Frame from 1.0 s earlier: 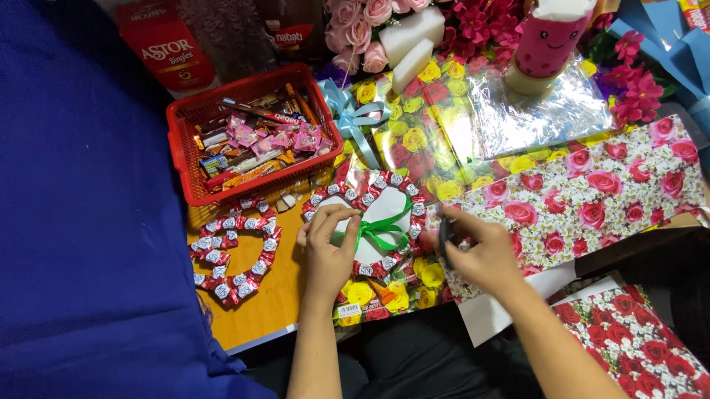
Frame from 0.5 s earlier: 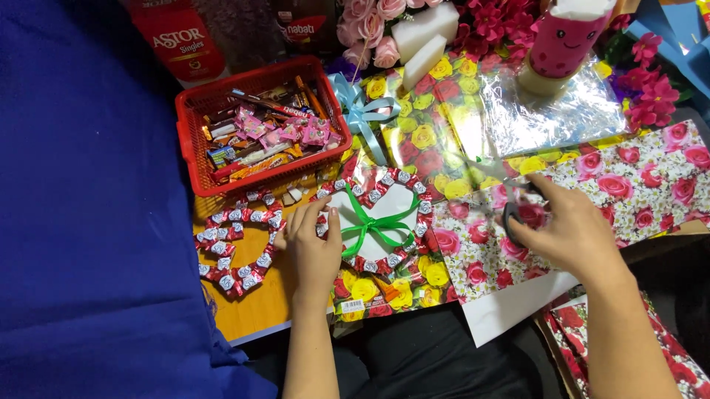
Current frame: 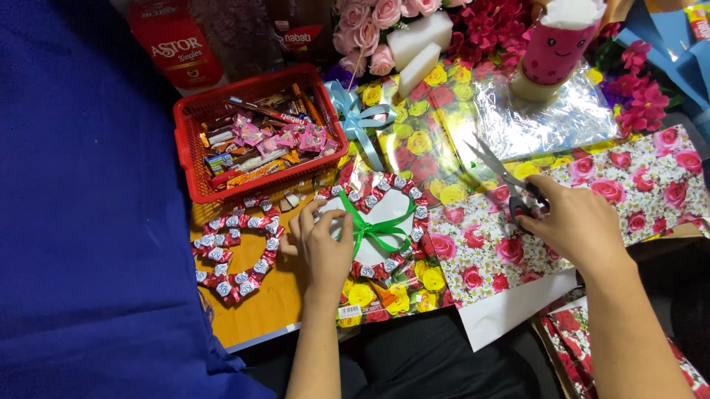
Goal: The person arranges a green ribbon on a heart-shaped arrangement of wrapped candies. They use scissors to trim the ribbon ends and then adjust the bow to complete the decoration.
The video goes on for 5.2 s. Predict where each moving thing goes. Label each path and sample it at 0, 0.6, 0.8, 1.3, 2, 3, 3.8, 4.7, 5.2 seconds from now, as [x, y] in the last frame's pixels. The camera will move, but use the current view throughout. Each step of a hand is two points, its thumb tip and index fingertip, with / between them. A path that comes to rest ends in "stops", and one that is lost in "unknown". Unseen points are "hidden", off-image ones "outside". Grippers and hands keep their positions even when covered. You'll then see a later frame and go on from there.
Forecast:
candy heart with green bow: [372, 225] [370, 227] [369, 226] [366, 223] [371, 227] [382, 231] [385, 235] [381, 232] [399, 210]
left hand: [350, 218]/[349, 222] [325, 222]/[318, 218] [332, 222]/[316, 212] [339, 220]/[319, 205] [336, 226]/[334, 223] [303, 232]/[343, 214] [342, 237]/[374, 238] [341, 223]/[369, 225] [347, 208]/[372, 210]
right hand: [521, 220]/[531, 182] [525, 200]/[534, 179] [471, 217]/[466, 204] [421, 224]/[432, 197] [427, 214]/[431, 197] [461, 202]/[440, 198] [425, 247]/[423, 239] [427, 236]/[417, 226] [463, 192]/[460, 184]

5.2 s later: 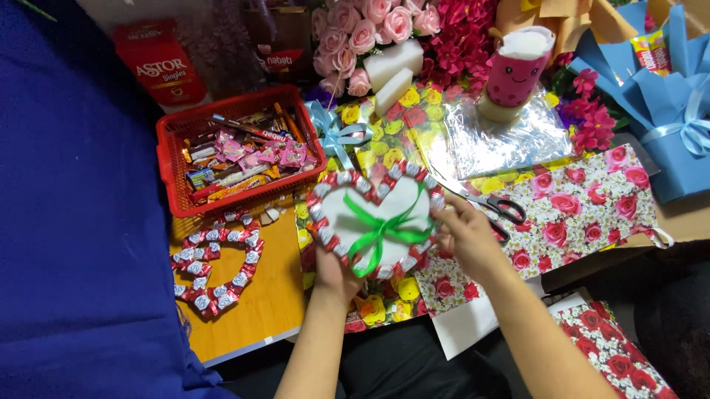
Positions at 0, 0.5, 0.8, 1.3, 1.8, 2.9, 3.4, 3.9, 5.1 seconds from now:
candy heart with green bow: [376, 224] [410, 143] stops
black-handled scissors: [472, 201] [472, 201] [472, 201] [472, 201] [473, 196] [488, 214] [497, 202] [458, 218] [464, 222]
left hand: [325, 222]/[350, 223] [348, 150]/[359, 155] [365, 139]/[361, 147] [387, 151]/[365, 143] [442, 208]/[446, 200] [427, 201]/[428, 197] [439, 203]/[439, 203] [427, 219]/[425, 218] [399, 261]/[399, 252]
right hand: [433, 207]/[431, 199] [461, 119]/[467, 115] [460, 124]/[470, 114] [466, 189]/[471, 179] [468, 199]/[480, 199] [496, 224]/[495, 212] [503, 215]/[506, 206] [463, 226]/[464, 216] [397, 252]/[397, 248]

